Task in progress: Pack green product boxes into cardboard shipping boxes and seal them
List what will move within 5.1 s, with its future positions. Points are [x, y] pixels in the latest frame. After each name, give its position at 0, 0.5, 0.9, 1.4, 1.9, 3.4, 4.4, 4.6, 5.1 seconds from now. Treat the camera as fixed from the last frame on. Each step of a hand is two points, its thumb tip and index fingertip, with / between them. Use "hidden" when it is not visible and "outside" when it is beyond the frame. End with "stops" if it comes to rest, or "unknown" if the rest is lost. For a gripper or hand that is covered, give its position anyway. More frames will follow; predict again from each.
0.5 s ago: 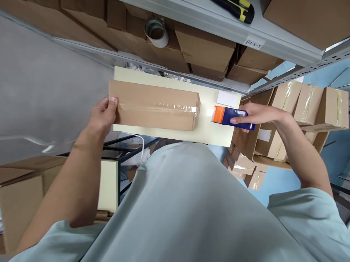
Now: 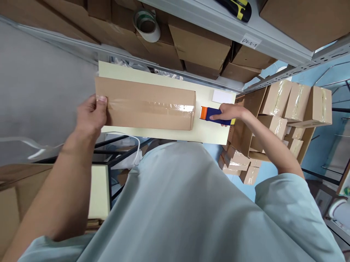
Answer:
long cardboard shipping box: [145, 105] [147, 105] [130, 103] [130, 103] [130, 103] [156, 102] [161, 103] [155, 103] [157, 101]
orange and blue tape dispenser: [215, 115] [216, 116] [191, 40] outside outside stops
left hand: [106, 94]/[111, 100] [116, 98]/[101, 77] [133, 72]/[151, 47] outside [77, 98]/[60, 78] [109, 104]/[113, 87] [154, 113]/[131, 90] [189, 115]/[181, 91] [216, 112]/[218, 98]
right hand: [208, 122]/[220, 123] [206, 121]/[216, 122] [166, 58]/[180, 46] outside [173, 78]/[195, 58] [187, 122]/[193, 116] [202, 121]/[205, 116] [208, 114]/[213, 108] [224, 107]/[221, 102]

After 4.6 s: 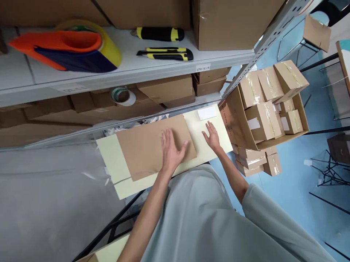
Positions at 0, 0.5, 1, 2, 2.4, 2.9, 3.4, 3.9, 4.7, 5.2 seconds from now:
long cardboard shipping box: [155, 148] [156, 145] [156, 145] [156, 145] [156, 145] [156, 145] [156, 145] [156, 145] [163, 145] [159, 146]
white shipping label: [207, 112] [206, 113] [205, 112] [206, 112] [200, 113] [191, 117] [190, 119] [190, 119] [155, 145] [148, 148]
left hand: [187, 142]/[171, 127] [208, 125]/[204, 113] [204, 125]/[203, 117] [206, 126]/[205, 119] [197, 108]/[197, 108] [193, 116]/[189, 110] [194, 117]/[193, 115] [193, 114]/[191, 114] [149, 150]/[148, 151] [139, 155]/[135, 150]
right hand: [203, 131]/[204, 124] [213, 117]/[209, 114] [216, 117]/[211, 118] [215, 116]/[213, 118] [204, 118]/[199, 116] [201, 116]/[196, 108] [198, 118]/[194, 111] [198, 119]/[194, 111] [193, 132]/[195, 121] [184, 141]/[192, 129]

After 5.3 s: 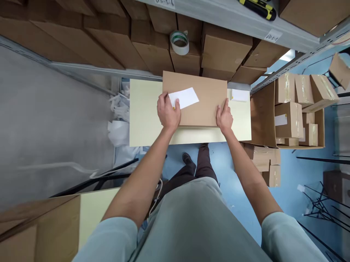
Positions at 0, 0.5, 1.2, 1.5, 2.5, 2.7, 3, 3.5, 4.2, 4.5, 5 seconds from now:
long cardboard shipping box: [195, 100] [194, 99] [192, 101] [192, 101] [193, 110] [193, 114] stops
white shipping label: [183, 98] [185, 100] [185, 100] [185, 100] [182, 110] [181, 114] [190, 164] [188, 197] [179, 210] [183, 201] [153, 235]
left hand: [177, 100]/[173, 95] [178, 100]/[174, 97] [179, 101]/[174, 96] [179, 101]/[175, 96] [175, 112]/[170, 104] [173, 112]/[172, 110] [183, 161]/[180, 161] [163, 232]/[175, 212] outside/[159, 247] [156, 261]/[162, 251] [164, 247]/[169, 243]
right hand: [219, 104]/[228, 99] [219, 105]/[228, 98] [218, 105]/[226, 99] [218, 105]/[227, 99] [218, 113]/[226, 105] [214, 117]/[223, 110] [194, 165]/[203, 146] [190, 211]/[196, 196] [178, 231]/[189, 207] [181, 216]/[188, 198] outside/[167, 254]

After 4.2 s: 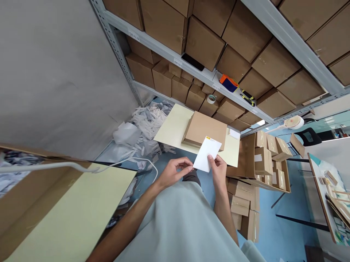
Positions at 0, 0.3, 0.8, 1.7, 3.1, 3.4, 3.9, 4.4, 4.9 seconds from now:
white shipping label: [207, 154] [206, 155] [193, 161] [214, 162] [209, 147] [208, 149] [212, 157] [213, 144] [211, 135]
left hand: [193, 167]/[192, 170] [195, 169]/[193, 172] [195, 169]/[195, 173] [174, 147]/[173, 149] [209, 152]/[205, 154] [207, 154]/[201, 154] [207, 158]/[204, 160] [211, 145]/[208, 146] [209, 132]/[206, 137]
right hand: [209, 155]/[207, 160] [207, 156]/[205, 160] [197, 173]/[195, 173] [228, 164]/[227, 171] [212, 167]/[210, 163] [217, 166]/[214, 166] [224, 160]/[220, 162] [220, 151]/[218, 154] [219, 138]/[217, 141]

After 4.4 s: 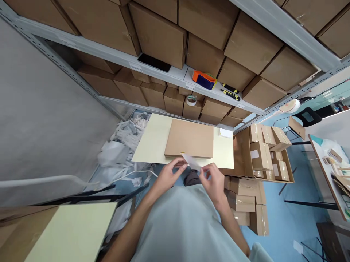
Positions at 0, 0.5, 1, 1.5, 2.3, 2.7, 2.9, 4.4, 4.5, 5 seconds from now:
white shipping label: [191, 162] [191, 148] [196, 136] [193, 137] stops
left hand: [187, 166]/[187, 165] [185, 147]/[184, 153] [188, 139]/[186, 143] [186, 139]/[185, 142] [186, 139]/[184, 142] [186, 139]/[184, 141] [186, 139]/[185, 141] [191, 141]/[190, 132] [189, 142]/[190, 133] [187, 144]/[188, 135]
right hand: [200, 172]/[198, 175] [197, 154]/[197, 157] [199, 139]/[199, 144] [198, 141]/[196, 143] [199, 141]/[196, 143] [198, 141]/[196, 143] [198, 141]/[197, 143] [192, 139]/[194, 131] [193, 140]/[195, 132] [195, 144]/[195, 136]

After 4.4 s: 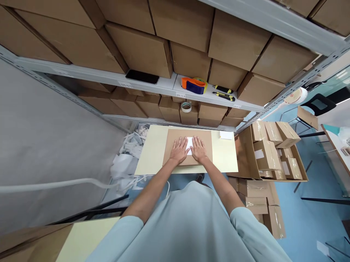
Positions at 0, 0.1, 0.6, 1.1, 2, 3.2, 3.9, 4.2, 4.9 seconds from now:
long cardboard shipping box: [188, 147] [188, 147] [188, 147] [188, 147] [189, 147] [193, 148] [192, 148] [192, 149] [195, 172]
right hand: [191, 146]/[192, 138] [191, 147]/[193, 138] [193, 151]/[193, 143] [191, 149]/[192, 141] [212, 160]/[209, 157] [215, 142]/[217, 145] [216, 142]/[217, 146] [216, 144]/[218, 148] [227, 177]/[225, 178]

